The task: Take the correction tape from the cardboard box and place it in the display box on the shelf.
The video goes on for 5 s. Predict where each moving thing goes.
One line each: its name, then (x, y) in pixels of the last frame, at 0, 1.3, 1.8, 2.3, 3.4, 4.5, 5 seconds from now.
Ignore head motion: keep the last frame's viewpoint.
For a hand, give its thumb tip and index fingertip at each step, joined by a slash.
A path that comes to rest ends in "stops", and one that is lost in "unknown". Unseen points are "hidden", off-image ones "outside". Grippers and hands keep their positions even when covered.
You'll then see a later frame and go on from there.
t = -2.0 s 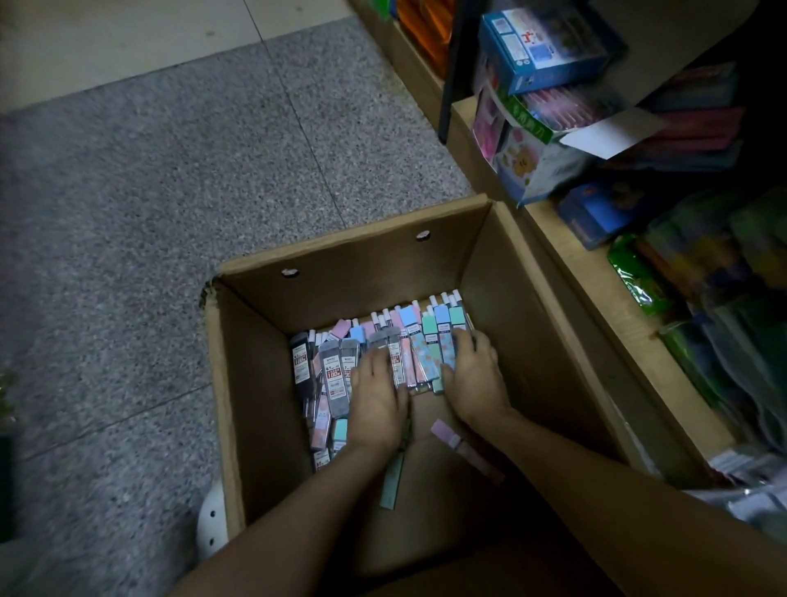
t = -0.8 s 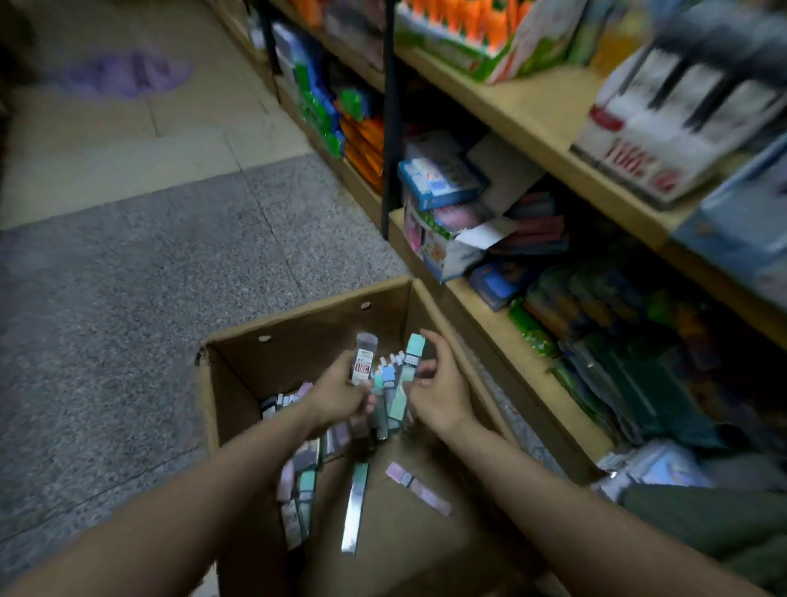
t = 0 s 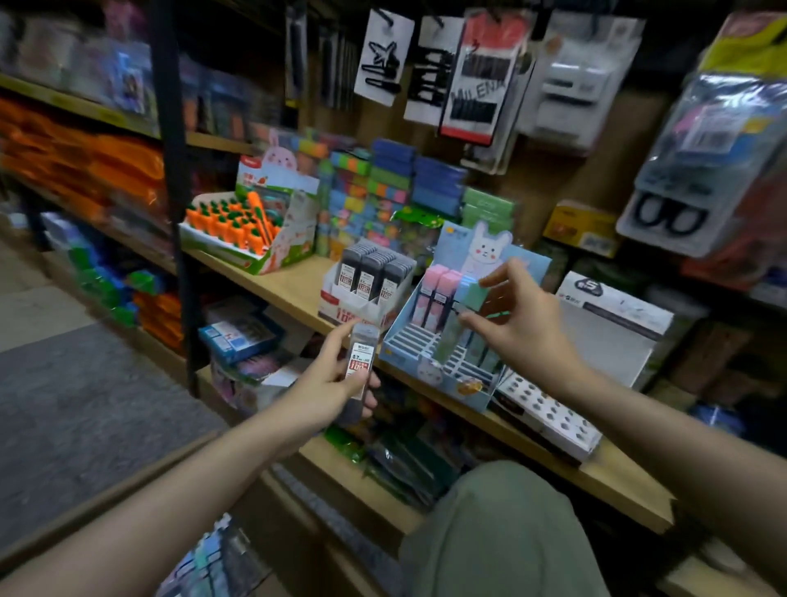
dark labeled refill case: (360, 361) (366, 364) (358, 331) (396, 270) (390, 291) stops
mint green slim case: (459, 322) (480, 331) (470, 333) stops
left hand: (368, 368)/(362, 315) (365, 365)/(369, 346) (356, 326)/(360, 309) (334, 290)/(302, 273) (265, 438)/(267, 431) outside outside/(166, 583)
right hand: (458, 315)/(483, 291) (478, 324)/(488, 312) (354, 303)/(355, 285) (400, 242)/(404, 230) (283, 400)/(272, 397) (189, 583)/(191, 546) outside/(218, 542)

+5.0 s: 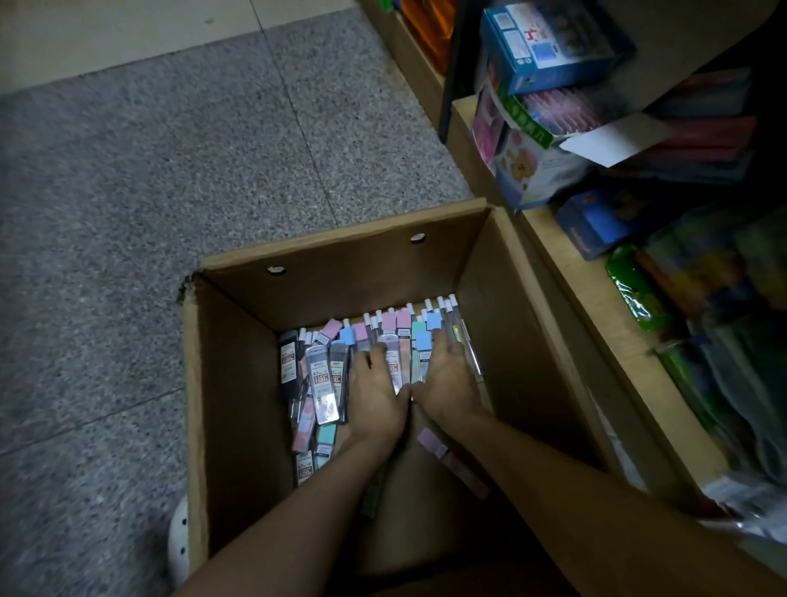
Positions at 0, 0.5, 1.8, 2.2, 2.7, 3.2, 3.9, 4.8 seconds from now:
gray labeled refill case: (392, 363) (380, 338) hidden outside outside hidden hidden hidden
blue slim case: (434, 332) (434, 373) hidden hidden hidden hidden hidden hidden
left hand: (410, 377)/(383, 340) (396, 372)/(376, 288) unknown

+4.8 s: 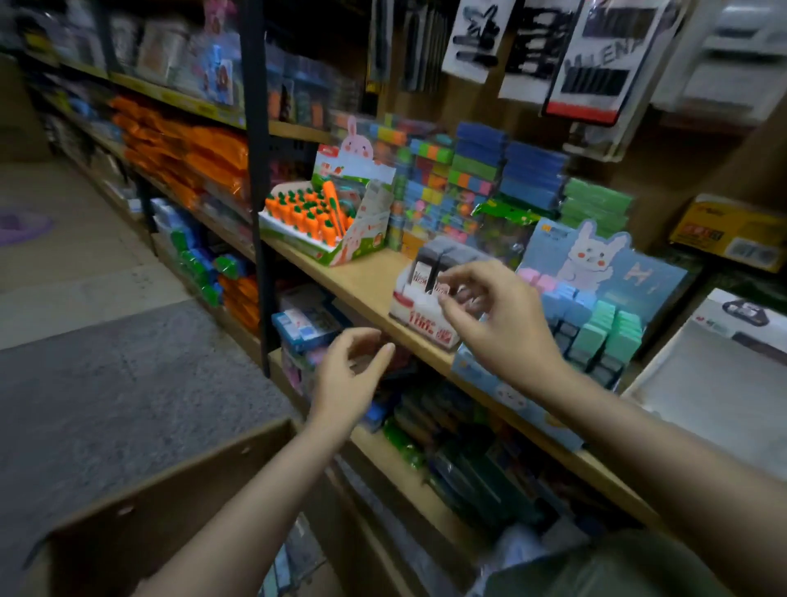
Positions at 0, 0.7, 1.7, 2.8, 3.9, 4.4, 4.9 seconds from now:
pink slim case: hidden outside (276, 569) (283, 529) (531, 285) (507, 300) (505, 309)
mint green slim case: hidden outside outside (223, 502) (378, 368) (377, 363) (387, 363)
gray labeled refill case: hidden outside outside (246, 497) (414, 358) (410, 355) (419, 359)
left hand: (389, 346)/(383, 338) outside outside (265, 502)/(258, 495) (415, 356)/(424, 338) (408, 353)/(415, 331) (417, 358)/(422, 340)
right hand: (443, 296)/(439, 283) outside (265, 571)/(272, 546) (271, 509)/(281, 480) (537, 263)/(560, 243) (511, 278)/(522, 261) (509, 284)/(521, 268)

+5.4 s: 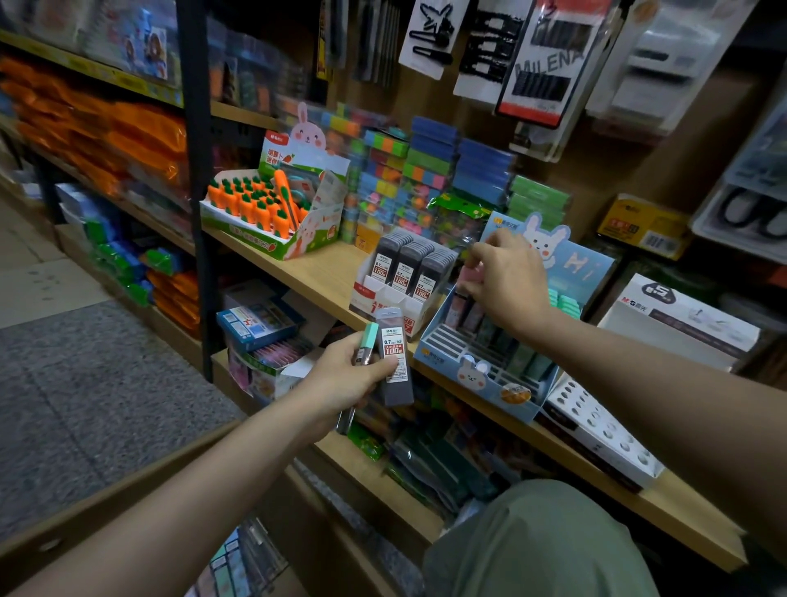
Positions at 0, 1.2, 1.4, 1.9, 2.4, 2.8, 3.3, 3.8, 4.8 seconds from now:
mint green slim case: (358, 373) (321, 325) (330, 324) (416, 330) (567, 349) (555, 350) (550, 351) hidden hidden
gray labeled refill case: (395, 357) (374, 251) (374, 265) stops
left hand: (397, 357)/(399, 337) (339, 321)/(341, 310) (347, 321)/(343, 305) (421, 326)/(434, 313) (460, 412)/(465, 347) (451, 411)/(463, 346) (448, 417)/(466, 351) (181, 540)/(181, 525) outside
right hand: (465, 278)/(474, 261) (381, 224)/(393, 216) (378, 243)/(390, 235) (422, 292)/(423, 276) (574, 316)/(587, 305) (562, 317)/(572, 312) (550, 327)/(561, 307) (255, 521)/(249, 477) outside

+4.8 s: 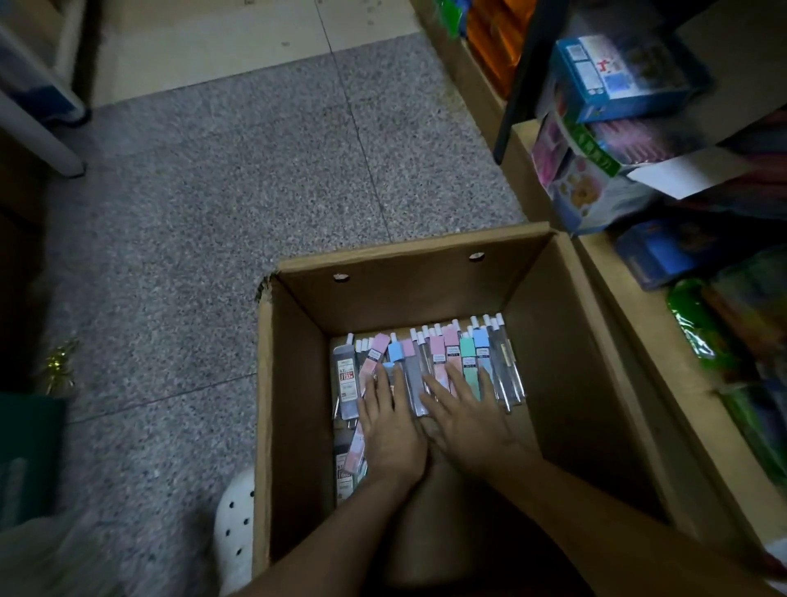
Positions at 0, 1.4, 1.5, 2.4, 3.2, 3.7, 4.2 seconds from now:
dark labeled refill case: (347, 380) (425, 423) (424, 422) (429, 422) (588, 366) hidden hidden
gray labeled refill case: hidden (374, 370) (375, 372) (390, 372) (486, 280) outside outside
pink slim case: (371, 362) (389, 365) (388, 363) (402, 374) (523, 297) outside outside
blue slim case: hidden (410, 415) (407, 417) (413, 423) (402, 499) hidden hidden
left hand: (407, 408)/(389, 359) (389, 389)/(373, 380) (395, 376)/(377, 373) (401, 372)/(393, 385) (516, 319)/(528, 323) unknown
right hand: (422, 425)/(420, 382) (418, 408)/(415, 364) (418, 410)/(414, 360) (423, 411)/(425, 390) (604, 308)/(606, 280) unknown

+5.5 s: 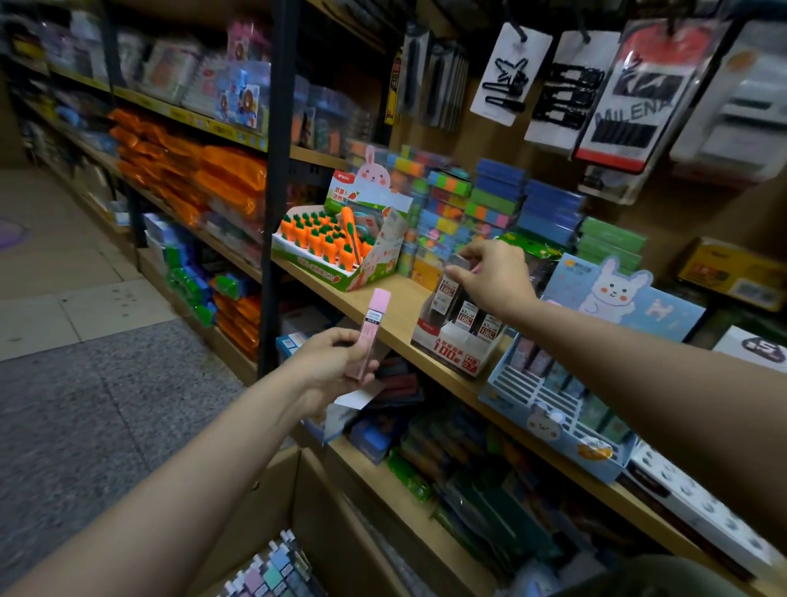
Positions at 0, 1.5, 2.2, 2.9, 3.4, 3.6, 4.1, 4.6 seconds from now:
gray labeled refill case: (446, 292) (434, 308) (434, 308) (434, 308) hidden hidden hidden hidden
pink slim case: (368, 335) (532, 339) (531, 340) (523, 354) hidden hidden hidden hidden
left hand: (373, 341)/(373, 342) (496, 439)/(513, 380) (494, 443)/(516, 378) (288, 587)/(283, 592) outside outside outside outside
right hand: (447, 263)/(458, 255) (551, 314)/(553, 299) (545, 330)/(560, 312) (338, 530)/(336, 531) outside outside outside outside

